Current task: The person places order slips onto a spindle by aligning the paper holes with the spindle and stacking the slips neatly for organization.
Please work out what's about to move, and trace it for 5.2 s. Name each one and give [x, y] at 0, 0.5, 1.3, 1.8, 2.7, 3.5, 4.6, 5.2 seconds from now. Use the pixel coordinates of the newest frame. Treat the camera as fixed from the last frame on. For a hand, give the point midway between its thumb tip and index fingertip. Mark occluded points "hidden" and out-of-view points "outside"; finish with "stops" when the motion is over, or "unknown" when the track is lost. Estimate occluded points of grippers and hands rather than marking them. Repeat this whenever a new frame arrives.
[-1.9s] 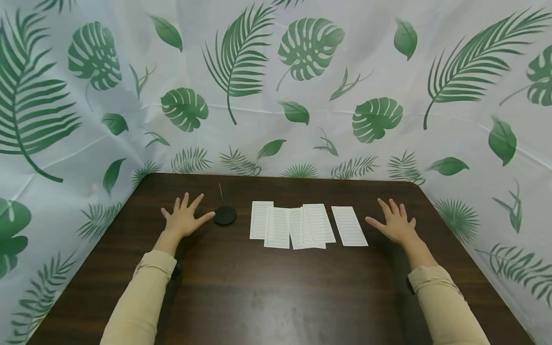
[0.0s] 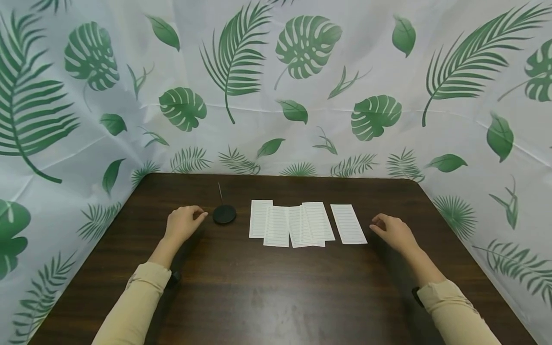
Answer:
white order slip: [348, 223] [348, 223] [348, 223] [348, 223] hidden [347, 216] [352, 208] [346, 205]
left hand: [215, 212] [222, 212] [231, 209] stops
right hand: [380, 225] [368, 224] [357, 220] [357, 222] unknown

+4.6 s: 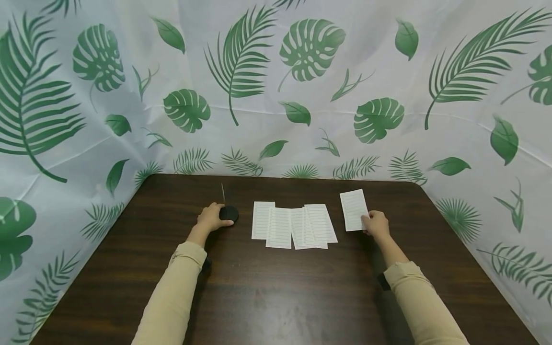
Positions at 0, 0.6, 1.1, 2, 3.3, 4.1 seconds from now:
white order slip: [354, 210] [349, 207] [341, 203] [315, 204] [291, 201] [282, 203]
right hand: [374, 218] [368, 214] [358, 210] [332, 210] [308, 207] [299, 209]

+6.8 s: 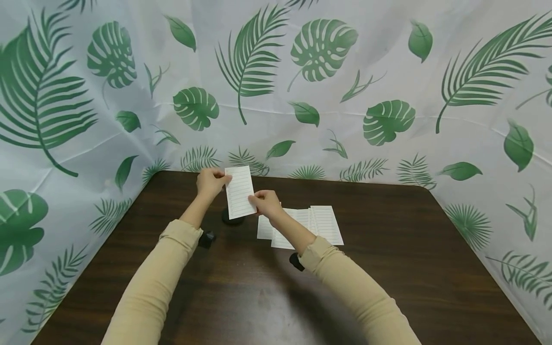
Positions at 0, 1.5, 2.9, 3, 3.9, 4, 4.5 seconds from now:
white order slip: [241, 192] [240, 197] [241, 226] stops
left hand: [238, 176] [236, 180] [239, 210] stops
right hand: [258, 200] [258, 205] [263, 235] [263, 236] [268, 241] [269, 242] [280, 245]

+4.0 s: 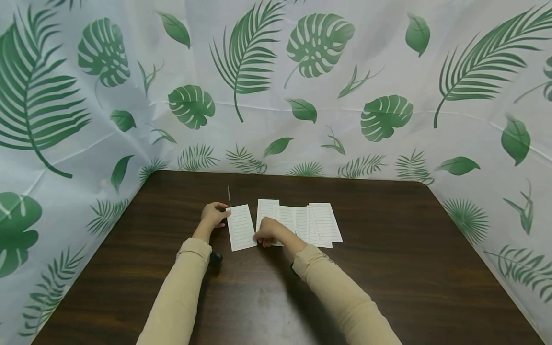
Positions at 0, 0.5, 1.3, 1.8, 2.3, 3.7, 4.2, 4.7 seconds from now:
white order slip: [325, 222] [325, 222] [325, 222] [325, 222] [325, 222] [329, 221] [331, 218] [333, 207]
right hand: [268, 240] [279, 243] [307, 234] [331, 221] [339, 216] [342, 222] [343, 222] [348, 209]

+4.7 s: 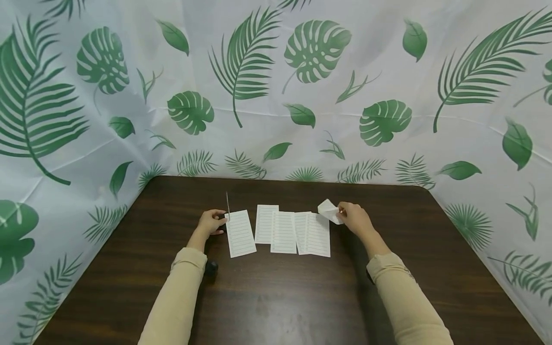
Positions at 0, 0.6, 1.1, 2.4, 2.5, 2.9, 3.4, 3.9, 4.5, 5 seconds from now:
white order slip: [329, 213] [321, 207] [328, 210] [321, 209] [319, 209] [313, 209] [302, 213] [289, 216] [275, 223] [270, 226]
left hand: [235, 216] [235, 215] [235, 215] [235, 215] [235, 216] [235, 215] [233, 213] [230, 212] [241, 214] [262, 215]
right hand: [347, 214] [344, 200] [352, 218] [344, 216] [342, 216] [337, 216] [327, 219] [315, 222] [303, 229] [297, 231]

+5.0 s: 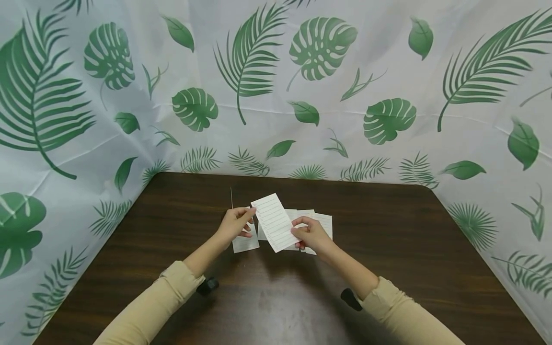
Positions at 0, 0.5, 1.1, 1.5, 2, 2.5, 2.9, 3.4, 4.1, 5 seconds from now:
white order slip: [275, 222] [273, 224] [260, 216] [249, 208] [245, 198] [244, 195] [243, 198] [242, 197] [242, 193] [244, 203]
left hand: [266, 212] [267, 214] [254, 201] [246, 193] [242, 184] [239, 181] [239, 184] [239, 185] [239, 184] [239, 191]
right hand: [300, 229] [295, 234] [281, 231] [271, 223] [266, 212] [263, 208] [263, 210] [263, 209] [264, 207] [264, 214]

